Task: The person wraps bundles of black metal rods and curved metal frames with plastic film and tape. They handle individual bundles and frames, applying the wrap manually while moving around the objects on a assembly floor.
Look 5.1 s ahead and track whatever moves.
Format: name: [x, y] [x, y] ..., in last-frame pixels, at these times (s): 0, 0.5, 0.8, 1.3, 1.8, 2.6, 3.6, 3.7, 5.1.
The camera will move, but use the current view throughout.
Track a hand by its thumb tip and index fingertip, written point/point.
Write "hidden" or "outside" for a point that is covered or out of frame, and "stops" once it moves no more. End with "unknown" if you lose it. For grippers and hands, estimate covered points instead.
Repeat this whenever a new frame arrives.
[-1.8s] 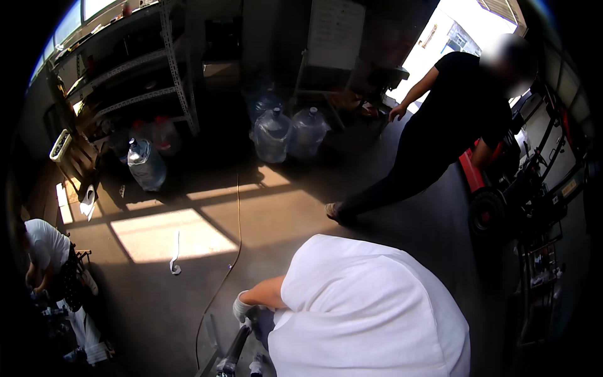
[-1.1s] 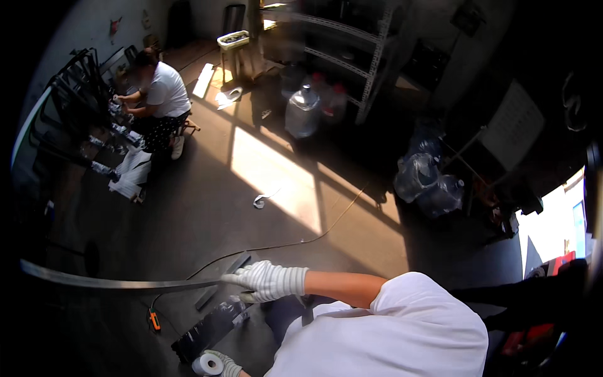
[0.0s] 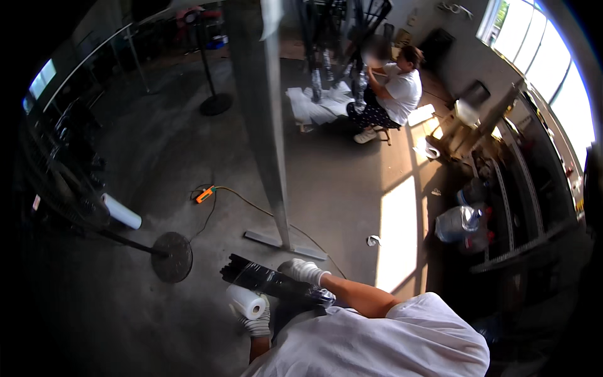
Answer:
bundle of black curved metal frames: [275, 284] [278, 282] [283, 284] [283, 286] [283, 291] [264, 298] [261, 307] [261, 307] [284, 297]
small roll of plastic film: [246, 302] [256, 300] [248, 301] [243, 303] [243, 295] [246, 276] [246, 280] [245, 280] [224, 280]
left hand: [229, 304]/[242, 292] [247, 308]/[248, 296] [235, 307]/[239, 296] [232, 309]/[234, 297] [234, 295]/[241, 291] [246, 290]/[224, 307] [251, 292]/[227, 314] [250, 292]/[227, 315] [219, 274]/[222, 285]
right hand: [284, 270]/[283, 272] [258, 282]/[254, 286] [248, 278]/[245, 283] [244, 278]/[242, 284] [241, 274]/[239, 282] [238, 265]/[237, 278] [234, 273]/[236, 279] [233, 269]/[235, 278] [234, 266]/[233, 253]

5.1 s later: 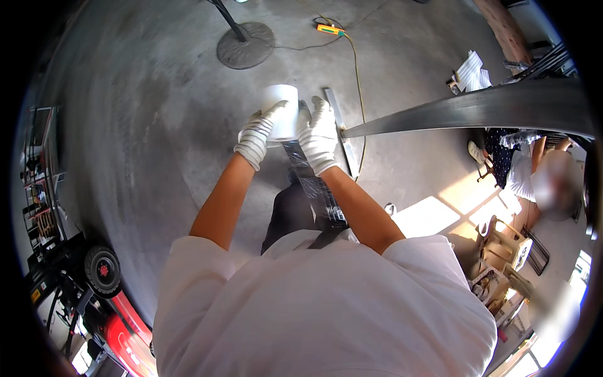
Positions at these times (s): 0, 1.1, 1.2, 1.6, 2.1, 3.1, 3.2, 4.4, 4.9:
bundle of black curved metal frames: [313, 184] [311, 175] [309, 175] [318, 176] [306, 180] [286, 180] [291, 179] [262, 164] [254, 191]
small roll of plastic film: [281, 111] [276, 109] [274, 109] [274, 108] [260, 111] [257, 163] [263, 163] [259, 104] [218, 137]
left hand: [284, 103]/[272, 112] [283, 98]/[265, 99] [282, 96]/[264, 99] [277, 95]/[264, 95] [270, 97]/[266, 107] [256, 155]/[266, 157] [258, 155]/[268, 157] [260, 118]/[261, 116] [204, 159]/[213, 161]
right hand: [305, 111]/[317, 98] [295, 110]/[301, 119] [295, 110]/[302, 120] [302, 104]/[290, 114] [288, 112]/[264, 129] [281, 127]/[270, 134] [285, 129]/[275, 135] [242, 86]/[250, 92] [205, 137]/[211, 131]

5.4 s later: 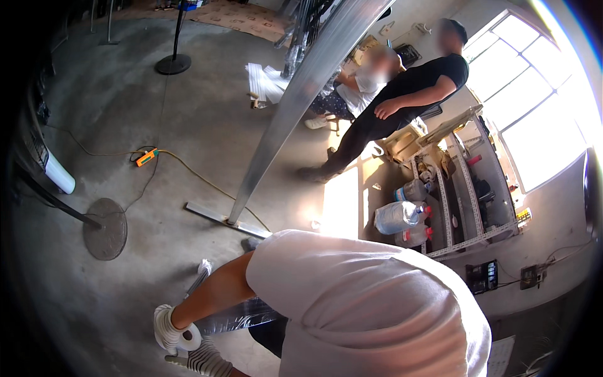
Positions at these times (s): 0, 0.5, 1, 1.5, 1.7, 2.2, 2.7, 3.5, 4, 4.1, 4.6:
bundle of black curved metal frames: [236, 317] [236, 317] [243, 314] [252, 299] [253, 296] [259, 293] [241, 318] [227, 321] [255, 295] stops
small roll of plastic film: [181, 334] [186, 345] [196, 343] [249, 317] [242, 306] [225, 279] [217, 264] [202, 350] [238, 338] [245, 330] hidden
left hand: [171, 342]/[170, 335] [168, 354]/[171, 339] [184, 356]/[189, 342] [232, 311]/[235, 299] [239, 302]/[238, 291] [230, 299]/[228, 294] [197, 299]/[202, 293] [188, 360]/[194, 340] [234, 352]/[229, 334] [240, 343]/[236, 329] [237, 310]/[233, 299]
right hand: [163, 343]/[159, 335] [168, 347]/[163, 340] [194, 307]/[188, 301] [214, 280]/[220, 285] [222, 285]/[226, 289] [213, 275]/[219, 273] [200, 249]/[208, 260] [182, 332]/[194, 325] [221, 286]/[226, 292] [227, 291]/[231, 296] [245, 282]/[246, 289]

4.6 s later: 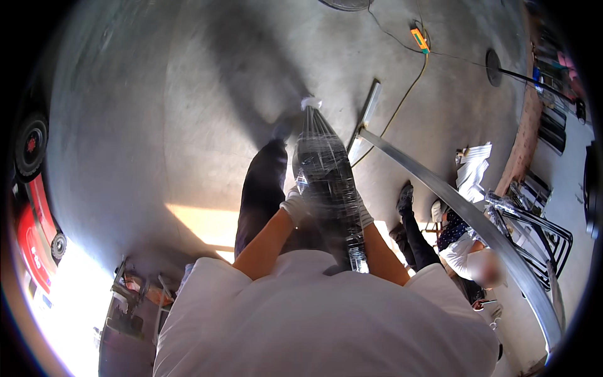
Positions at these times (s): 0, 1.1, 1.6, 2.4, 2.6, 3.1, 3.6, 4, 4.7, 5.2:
bundle of black curved metal frames: [332, 198] [333, 198] [337, 203] [312, 191] [313, 192] [317, 190] [336, 210] [343, 211] [331, 195] [342, 207]
small roll of plastic film: hidden [381, 118] [338, 90] [363, 111] [353, 110] [360, 126] [364, 131] [360, 130] [375, 133] [390, 125]
left hand: [308, 171]/[324, 168] [343, 132]/[341, 136] [339, 136]/[344, 124] [319, 98]/[317, 100] [325, 102]/[324, 103] [325, 102]/[328, 100] [333, 115]/[335, 125] [350, 118]/[354, 117] [350, 104]/[337, 123] [355, 154]/[355, 154]
right hand: [343, 182]/[331, 179] [413, 124]/[369, 101] [350, 72]/[331, 78] [365, 106]/[356, 94] [346, 112]/[348, 86] [343, 143]/[371, 96] [351, 148]/[371, 107] [346, 128]/[368, 107] [369, 127]/[394, 123] [375, 124]/[424, 110]

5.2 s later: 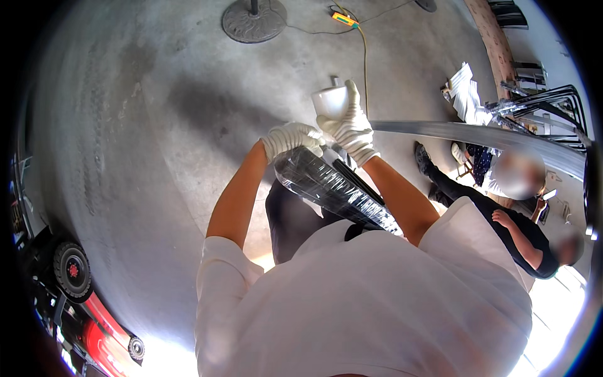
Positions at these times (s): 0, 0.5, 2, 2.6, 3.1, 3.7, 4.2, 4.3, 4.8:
bundle of black curved metal frames: [334, 188] [334, 204] [384, 134] [390, 89] [406, 120] [418, 108] [431, 123] stops
small roll of plastic film: [334, 108] [361, 125] [446, 201] [384, 244] [430, 233] [421, 233] [402, 244] [401, 246] [422, 230]
left hand: [320, 145]/[323, 144] [290, 170]/[302, 162] [354, 112]/[356, 99] [358, 53]/[368, 68] [404, 82]/[399, 93] [423, 90]/[419, 91] [431, 93]/[440, 102] [430, 92]/[440, 99] [388, 135]/[382, 142]
right hand: [323, 115]/[350, 81] [370, 121]/[358, 117] [454, 212]/[446, 191] [387, 256]/[386, 235] [433, 248]/[434, 224] [428, 247]/[424, 223] [414, 255]/[404, 230] [413, 257]/[403, 232] [437, 238]/[425, 220]

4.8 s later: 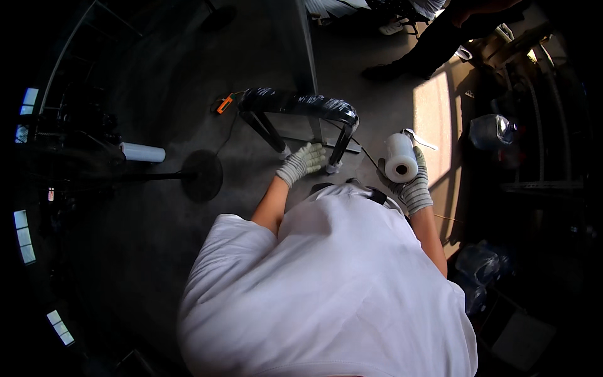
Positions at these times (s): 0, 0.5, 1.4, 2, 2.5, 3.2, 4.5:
small roll of plastic film: [400, 157] [356, 146] [389, 219] [448, 258] [492, 247] [543, 199] [584, 148]
left hand: [305, 145]/[315, 147] [248, 178]/[255, 174] [384, 222]/[382, 207] [448, 253]/[443, 240] [490, 227]/[484, 224] [546, 204]/[543, 194] unknown
right hand: [417, 145]/[393, 147] [377, 132]/[353, 136] [402, 225]/[400, 209] [465, 264]/[456, 250] [510, 260]/[502, 246] [549, 205]/[548, 199] unknown

